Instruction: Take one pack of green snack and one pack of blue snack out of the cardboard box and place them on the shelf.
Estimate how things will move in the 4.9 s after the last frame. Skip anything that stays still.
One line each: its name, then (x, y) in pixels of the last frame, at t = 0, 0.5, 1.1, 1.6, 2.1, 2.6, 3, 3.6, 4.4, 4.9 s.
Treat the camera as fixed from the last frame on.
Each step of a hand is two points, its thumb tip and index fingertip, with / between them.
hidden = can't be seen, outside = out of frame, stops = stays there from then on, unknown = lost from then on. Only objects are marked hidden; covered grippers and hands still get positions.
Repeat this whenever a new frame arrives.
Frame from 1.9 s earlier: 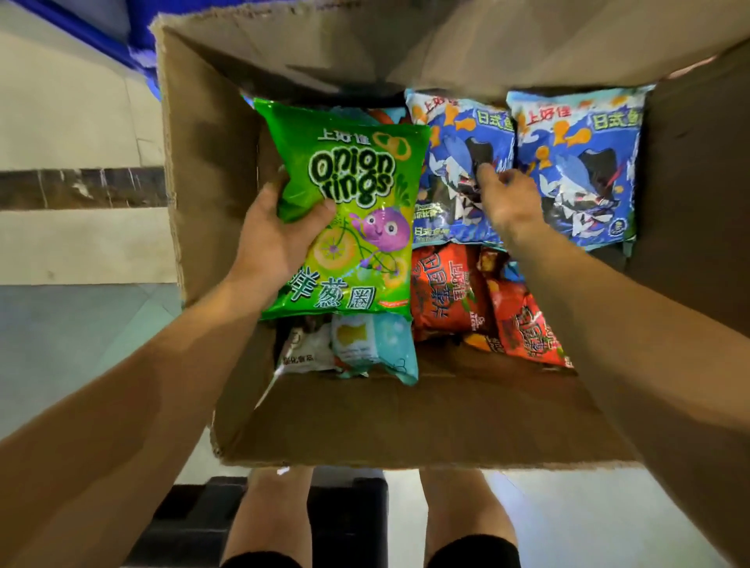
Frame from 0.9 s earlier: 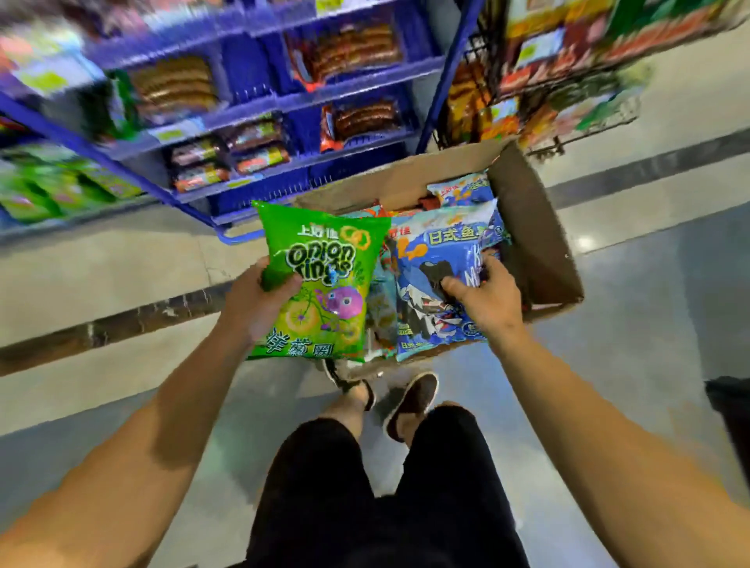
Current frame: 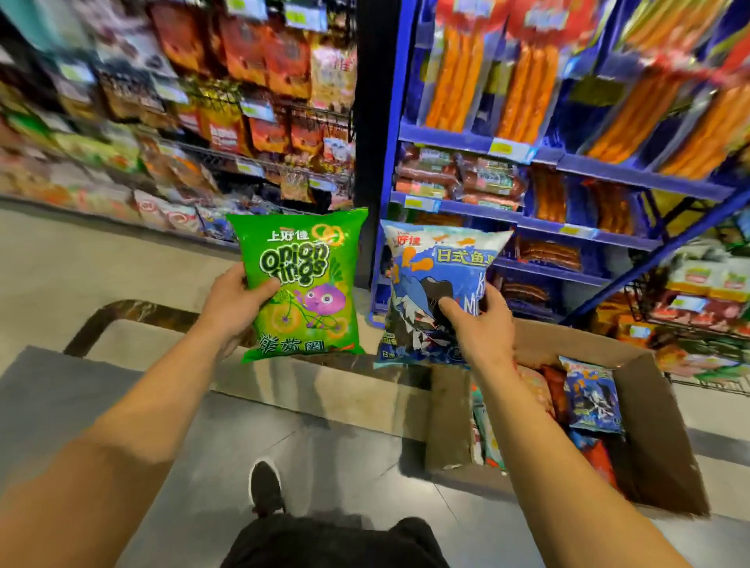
green onion rings snack bag: (301, 285) (153, 152) outside outside outside outside stops
blue fish snack bag: (436, 293) (209, 121) outside outside outside outside outside outside outside outside
left hand: (277, 282)/(275, 271) (110, 138)/(108, 122) outside outside outside outside outside outside outside outside
right hand: (443, 298)/(462, 283) (279, 156)/(301, 145) (267, 16)/(288, 3) outside outside outside outside outside outside outside

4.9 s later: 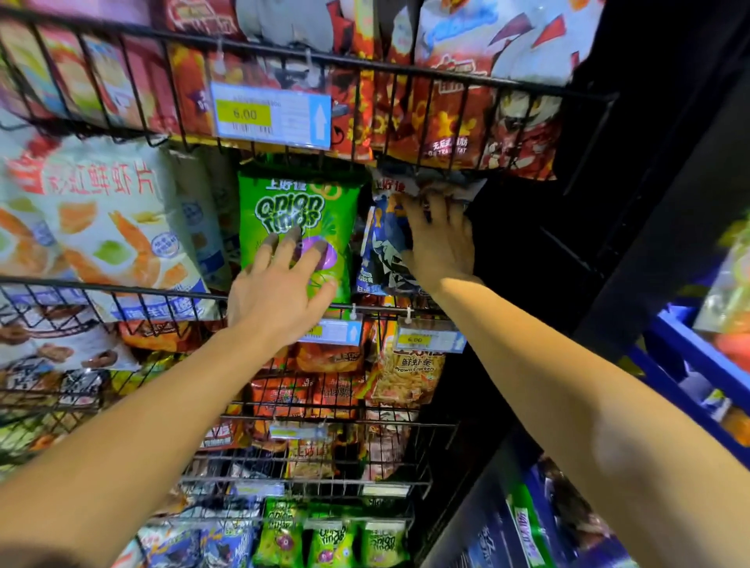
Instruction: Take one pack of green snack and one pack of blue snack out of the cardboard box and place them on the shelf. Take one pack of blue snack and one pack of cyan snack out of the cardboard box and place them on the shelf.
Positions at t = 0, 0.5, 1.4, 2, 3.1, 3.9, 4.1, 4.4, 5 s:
left hand: (330, 276)/(320, 242) (331, 277)/(320, 243) outside unknown
right hand: (406, 248)/(411, 189) (406, 278)/(399, 195) outside unknown

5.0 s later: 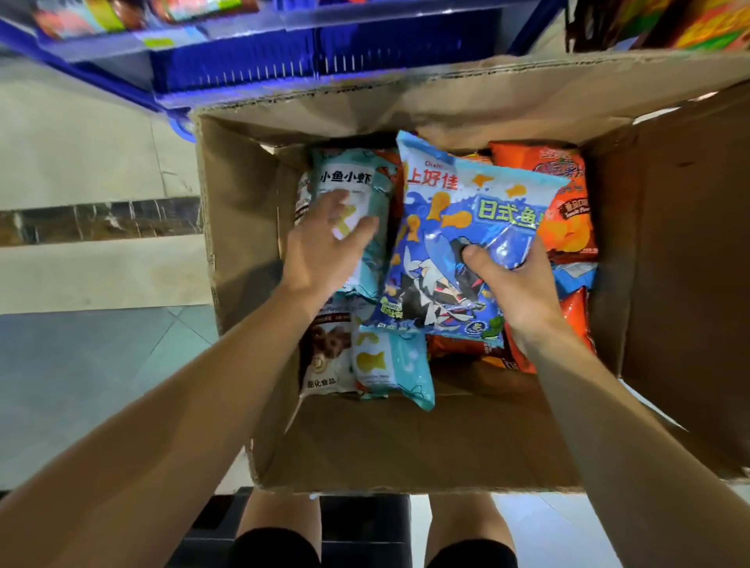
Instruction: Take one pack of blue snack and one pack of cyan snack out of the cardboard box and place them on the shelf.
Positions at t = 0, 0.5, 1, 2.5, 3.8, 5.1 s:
blue fish snack bag: (463, 244) (481, 253) outside hidden hidden hidden
cyan shrimp crisp bag: (352, 220) (350, 231) (148, 390) hidden hidden hidden
left hand: (379, 216)/(354, 200) (355, 231)/(336, 212) outside/(0, 389) unknown
right hand: (461, 248)/(490, 228) (473, 252)/(515, 232) outside unknown

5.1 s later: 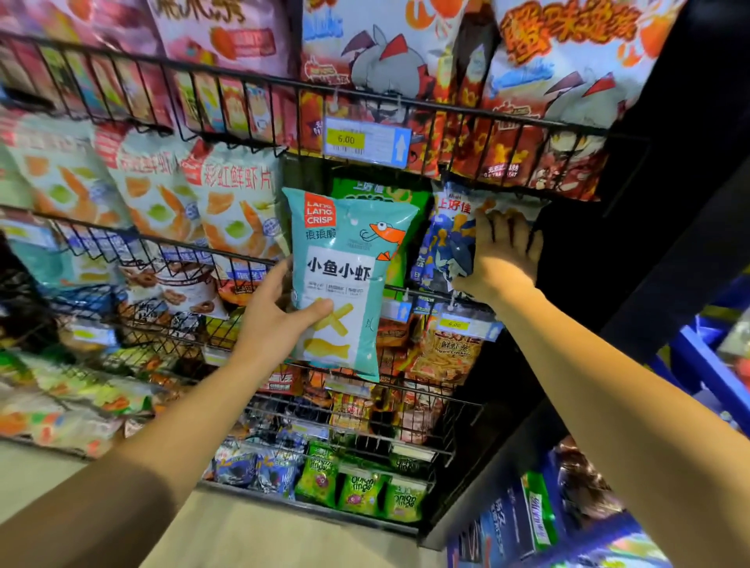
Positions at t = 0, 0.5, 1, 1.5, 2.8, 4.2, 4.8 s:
cyan shrimp crisp bag: (341, 281) (298, 308) (181, 423) outside outside outside outside
left hand: (325, 299)/(295, 252) (276, 328)/(251, 277) (121, 446)/(134, 368) outside outside outside outside
right hand: (453, 278)/(485, 213) (343, 299)/(390, 272) (166, 427)/(235, 393) outside outside outside outside

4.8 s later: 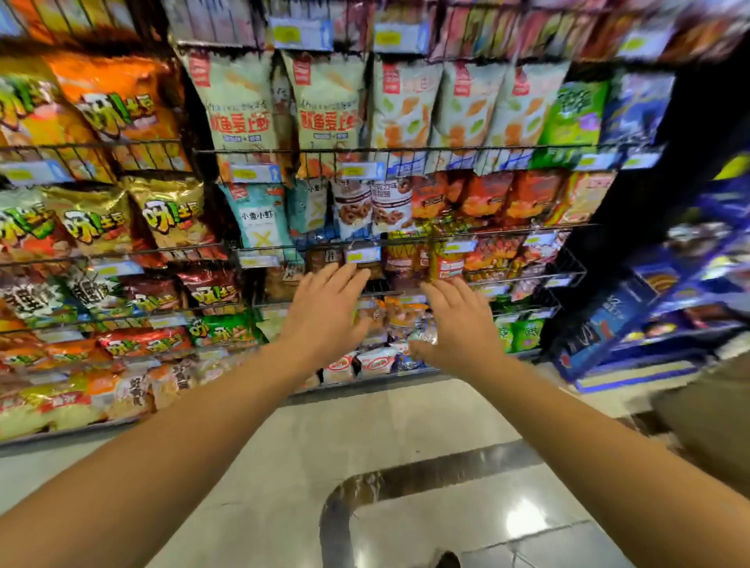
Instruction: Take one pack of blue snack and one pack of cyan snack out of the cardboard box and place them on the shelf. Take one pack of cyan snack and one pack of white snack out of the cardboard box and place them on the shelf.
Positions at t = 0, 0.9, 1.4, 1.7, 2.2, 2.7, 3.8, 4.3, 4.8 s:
left hand: (374, 310)/(366, 260) outside outside outside outside outside outside outside outside/(732, 392)
right hand: (405, 334)/(424, 278) outside outside outside outside outside outside outside outside

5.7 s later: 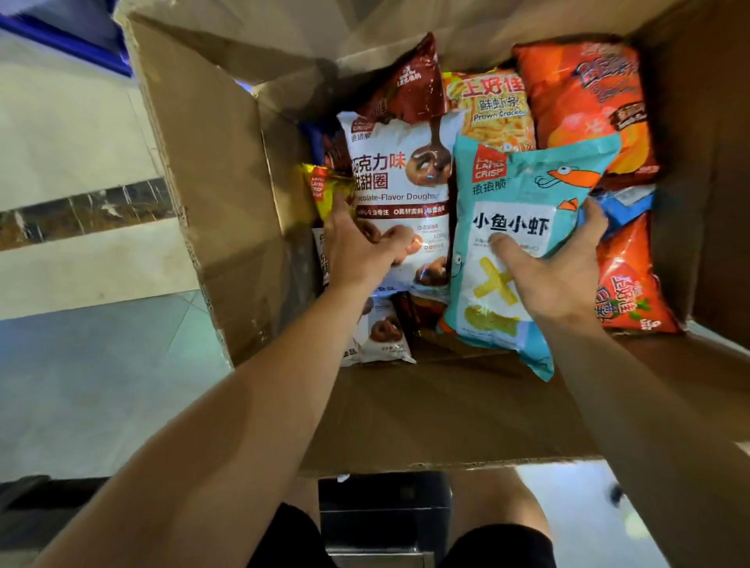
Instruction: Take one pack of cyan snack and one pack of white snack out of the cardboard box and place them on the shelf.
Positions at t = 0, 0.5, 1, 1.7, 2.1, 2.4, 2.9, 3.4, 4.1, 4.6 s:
cyan shrimp crisp bag: (516, 248) (634, 326) hidden hidden hidden hidden hidden hidden hidden hidden
white chocolate doughnut snack bag: (401, 201) (327, 245) hidden hidden hidden hidden hidden hidden hidden hidden
left hand: (407, 231)/(359, 195) (342, 295)/(286, 190) unknown
right hand: (503, 238)/(574, 200) (600, 346)/outside unknown

